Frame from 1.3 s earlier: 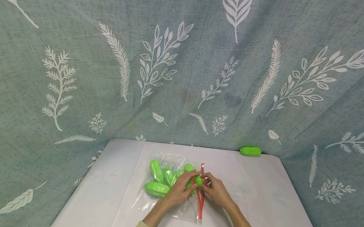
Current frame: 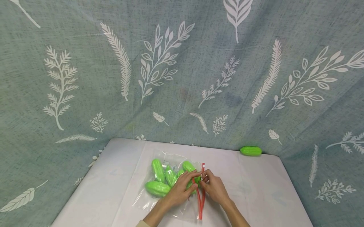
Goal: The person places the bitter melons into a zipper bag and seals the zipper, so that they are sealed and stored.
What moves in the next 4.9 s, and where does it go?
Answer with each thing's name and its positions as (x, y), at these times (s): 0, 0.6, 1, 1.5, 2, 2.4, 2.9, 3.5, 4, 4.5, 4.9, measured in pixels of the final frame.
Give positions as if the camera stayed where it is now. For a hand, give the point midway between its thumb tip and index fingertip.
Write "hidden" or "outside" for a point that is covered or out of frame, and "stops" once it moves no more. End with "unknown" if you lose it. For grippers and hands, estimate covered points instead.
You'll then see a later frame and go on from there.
right hand: (194, 179) (195, 179) (196, 178) (204, 174) (218, 169) (227, 163) (235, 160) (240, 155) (241, 153) (240, 155) (240, 157)

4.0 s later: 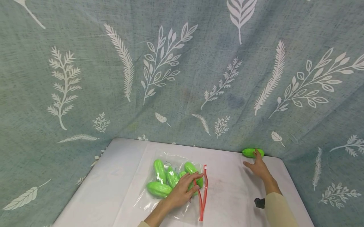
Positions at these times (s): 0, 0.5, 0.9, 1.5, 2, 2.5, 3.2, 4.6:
green bitter melon: (253, 153) (253, 154) (254, 155) (255, 156) (253, 158) (254, 160) (252, 162) (248, 161)
right hand: (244, 155) (242, 156) (242, 158) (244, 159) (246, 160) (249, 160) (251, 162) (244, 162)

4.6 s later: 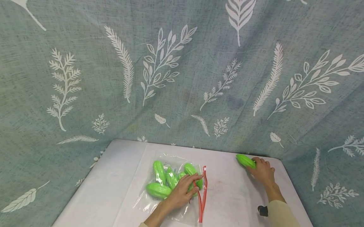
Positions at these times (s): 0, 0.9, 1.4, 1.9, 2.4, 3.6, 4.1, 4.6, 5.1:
green bitter melon: (247, 162) (243, 162) (242, 164) (239, 165) (237, 167) (236, 166) (235, 166) stops
right hand: (243, 163) (239, 163) (238, 165) (235, 166) (233, 167) (232, 167) (231, 167) stops

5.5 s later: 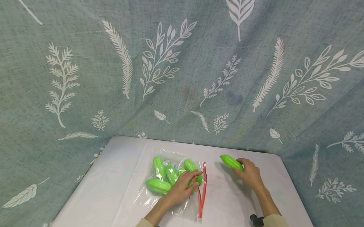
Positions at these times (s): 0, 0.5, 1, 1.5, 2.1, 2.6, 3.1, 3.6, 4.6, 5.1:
green bitter melon: (231, 163) (231, 163) (231, 164) (230, 164) (228, 166) (227, 167) (226, 169) (224, 170) (222, 174) (221, 175)
right hand: (227, 164) (227, 163) (227, 163) (226, 164) (224, 165) (222, 166) (221, 168) (220, 169) (217, 172) (216, 173)

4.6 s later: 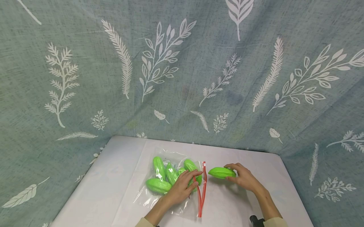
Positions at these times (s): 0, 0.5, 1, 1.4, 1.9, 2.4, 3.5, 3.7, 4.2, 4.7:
green bitter melon: (222, 173) (221, 175) (220, 177) (219, 179) (217, 181) (213, 184) (207, 191) (206, 192) (203, 194) (202, 195)
right hand: (217, 172) (216, 173) (215, 175) (213, 177) (212, 179) (208, 181) (202, 187) stops

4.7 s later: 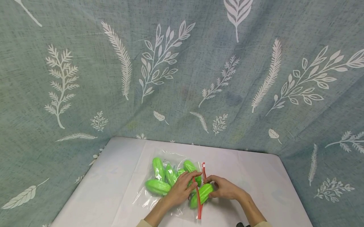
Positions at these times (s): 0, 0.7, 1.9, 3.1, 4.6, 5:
green bitter melon: (201, 196) (199, 197) (196, 200) (193, 201) stops
left hand: (192, 178) (192, 177) (193, 177) (192, 177) (194, 170) (190, 163)
right hand: (198, 189) (198, 188) (194, 189) (194, 188) (201, 169) (199, 164)

